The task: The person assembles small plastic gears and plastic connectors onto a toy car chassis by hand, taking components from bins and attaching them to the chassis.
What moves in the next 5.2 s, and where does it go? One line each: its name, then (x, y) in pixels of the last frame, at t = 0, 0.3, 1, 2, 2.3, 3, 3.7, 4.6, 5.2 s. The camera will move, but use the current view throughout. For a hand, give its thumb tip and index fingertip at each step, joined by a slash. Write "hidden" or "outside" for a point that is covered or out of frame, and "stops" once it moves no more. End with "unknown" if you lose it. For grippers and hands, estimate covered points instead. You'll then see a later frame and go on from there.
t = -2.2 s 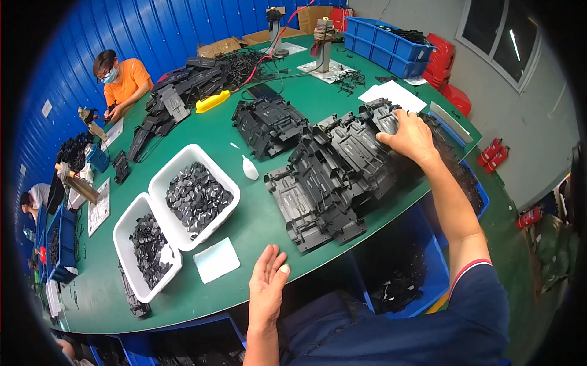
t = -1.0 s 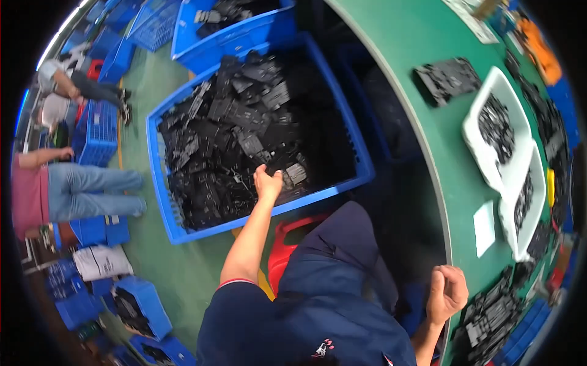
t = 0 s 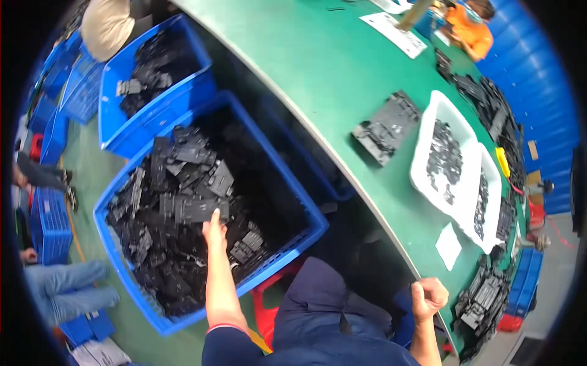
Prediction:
black toy car chassis: (194, 209) (212, 222) (280, 255) (436, 292) (418, 284) (441, 287) (455, 286) (473, 274) (468, 275)
small black plastic connector: hidden hidden hidden hidden hidden (489, 224) (465, 250) (445, 238) (461, 279)
left hand: (218, 209)/(217, 212) (235, 231)/(232, 230) (284, 267)/(282, 252) (396, 314)/(401, 292) (384, 306)/(386, 287) (404, 299)/(404, 284) (421, 289)/(422, 269) (438, 278)/(436, 251) (434, 273)/(435, 253)
right hand: (416, 283)/(420, 288) (414, 286)/(418, 288) (412, 296)/(419, 288) (471, 196)/(471, 189) (460, 189)/(459, 181) (492, 228)/(490, 219) (469, 252)/(468, 245) (449, 239)/(449, 233) (458, 284)/(467, 282)

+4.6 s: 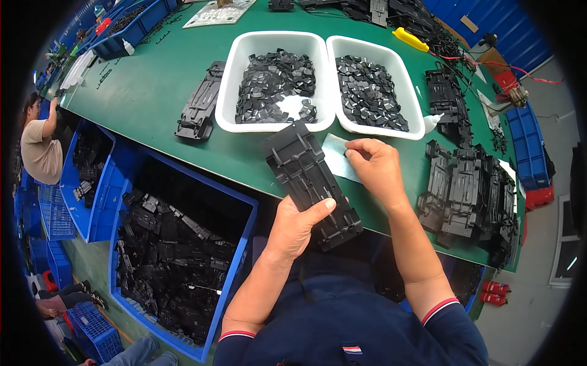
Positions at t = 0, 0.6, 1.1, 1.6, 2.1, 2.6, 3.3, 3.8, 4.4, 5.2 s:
black toy car chassis: (311, 184) (308, 184) (313, 196) (344, 256) (306, 240) (278, 218) (273, 224) stops
small black plastic connector: (347, 153) (365, 192) (378, 219) (383, 180) (386, 181) (355, 209) (357, 224) (354, 225) (354, 226) (349, 223)
left hand: (335, 203)/(327, 175) (328, 200)/(326, 177) (332, 219)/(336, 200) (329, 259)/(353, 241) (334, 260)/(312, 203) (286, 219)/(277, 195) (300, 233)/(299, 210) (305, 242)/(294, 212) stops
right hand: (351, 152)/(350, 145) (372, 198)/(373, 191) (380, 222)/(388, 219) (389, 182)/(389, 173) (385, 187)/(393, 181) (360, 212)/(364, 209) (364, 226)/(357, 232) (365, 227)/(356, 231) (359, 235)/(357, 231) (363, 230)/(353, 228)

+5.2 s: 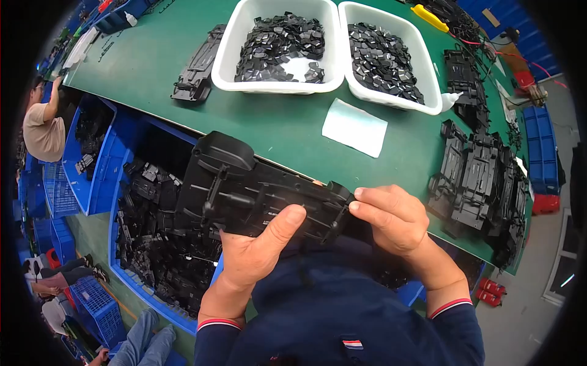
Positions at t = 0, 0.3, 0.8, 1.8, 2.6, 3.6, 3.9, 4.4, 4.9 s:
black toy car chassis: (262, 193) (260, 184) (258, 207) (317, 159) (317, 160) (304, 154) (303, 151) (302, 152) (301, 146)
small black plastic connector: hidden hidden hidden (370, 127) (356, 121) (362, 224) (357, 221) (352, 219) (347, 214)
left hand: (299, 210)/(292, 178) (281, 190)/(272, 166) (258, 211)/(258, 187) (330, 166)/(326, 139) (335, 168)/(331, 140) (327, 155)/(327, 129) (330, 156)/(332, 130) (335, 161)/(336, 136) (335, 155)/(335, 131)
right hand: (368, 209)/(356, 205) (371, 186)/(371, 171) (371, 73)/(366, 62) (376, 127)/(374, 122) (363, 121)/(361, 115) (368, 229)/(364, 234) (363, 228)/(360, 229) (361, 225)/(354, 223) (356, 220)/(351, 217)

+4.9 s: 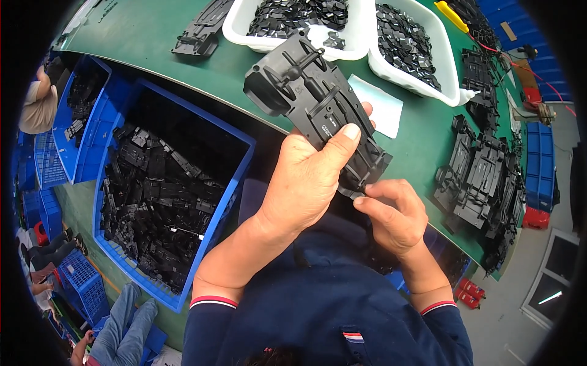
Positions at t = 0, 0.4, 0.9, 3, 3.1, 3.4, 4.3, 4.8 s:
black toy car chassis: (318, 113) (300, 129) (286, 147) hidden hidden (306, 154) (325, 132) (324, 133)
small black plastic connector: hidden hidden hidden (352, 27) (352, 27) (348, 25) (390, 109) (379, 107)
left hand: (358, 128)/(357, 102) (320, 134)/(328, 117) (303, 152)/(305, 128) unknown
right hand: (364, 202)/(362, 199) (387, 158)/(392, 143) (290, 24)/(285, 18) (360, 28)/(357, 24) (359, 28)/(356, 24) (356, 31)/(345, 20) (398, 111)/(392, 105) (386, 110)/(382, 105)

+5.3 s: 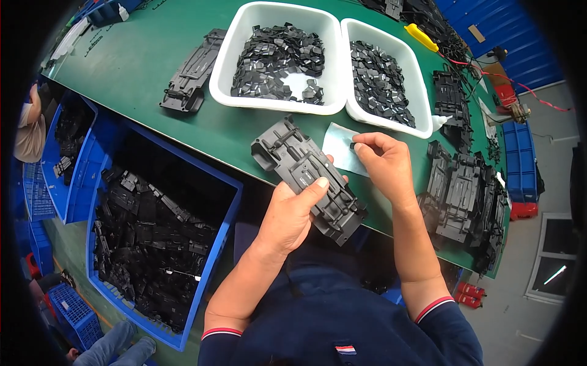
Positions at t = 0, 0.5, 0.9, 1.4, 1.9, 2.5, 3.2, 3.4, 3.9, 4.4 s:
black toy car chassis: (309, 179) (309, 180) (314, 184) (321, 197) (329, 201) (336, 208) (333, 207) (323, 201) (295, 209) (292, 210)
small black plastic connector: (353, 145) (357, 145) (361, 172) (358, 186) (363, 189) (369, 193) (365, 190) hidden hidden hidden
left hand: (327, 179)/(326, 158) (327, 179)/(328, 158) (336, 195)/(334, 168) (351, 228)/(352, 202) (358, 226)/(361, 215) (364, 232)/(368, 218) (359, 233)/(363, 218) (350, 226)/(356, 204) (321, 230)/(324, 197) (317, 229)/(318, 199)
right hand: (359, 146)/(355, 142) (363, 149)/(361, 141) (369, 179)/(371, 171) (362, 195)/(367, 190) unknown

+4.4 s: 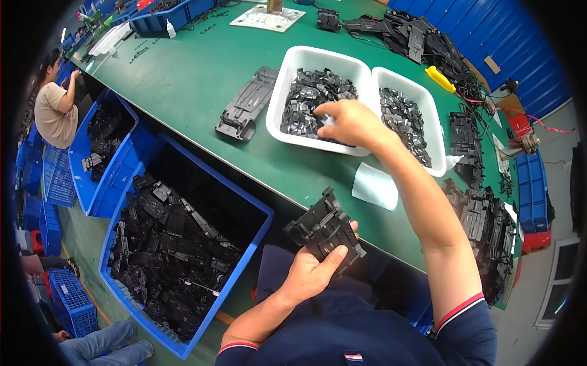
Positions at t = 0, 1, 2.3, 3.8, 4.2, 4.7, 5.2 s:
black toy car chassis: (326, 232) (310, 225) (321, 232) (348, 213) (348, 213) (348, 212) (354, 214)
small black plastic connector: hidden hidden (341, 102) (385, 187) (377, 184) (377, 181) (390, 216)
left hand: (345, 249)/(348, 225) (329, 241)/(331, 218) (337, 247)/(342, 228) (362, 218)/(359, 196) (363, 220)/(359, 196) (363, 218)/(360, 195) (376, 240)/(376, 209)
right hand: (323, 130)/(320, 114) (353, 117)/(348, 115) (345, 104)/(345, 105) (390, 186)/(389, 183) (384, 183)/(382, 180) (383, 181)/(382, 177) (390, 223)/(394, 219)

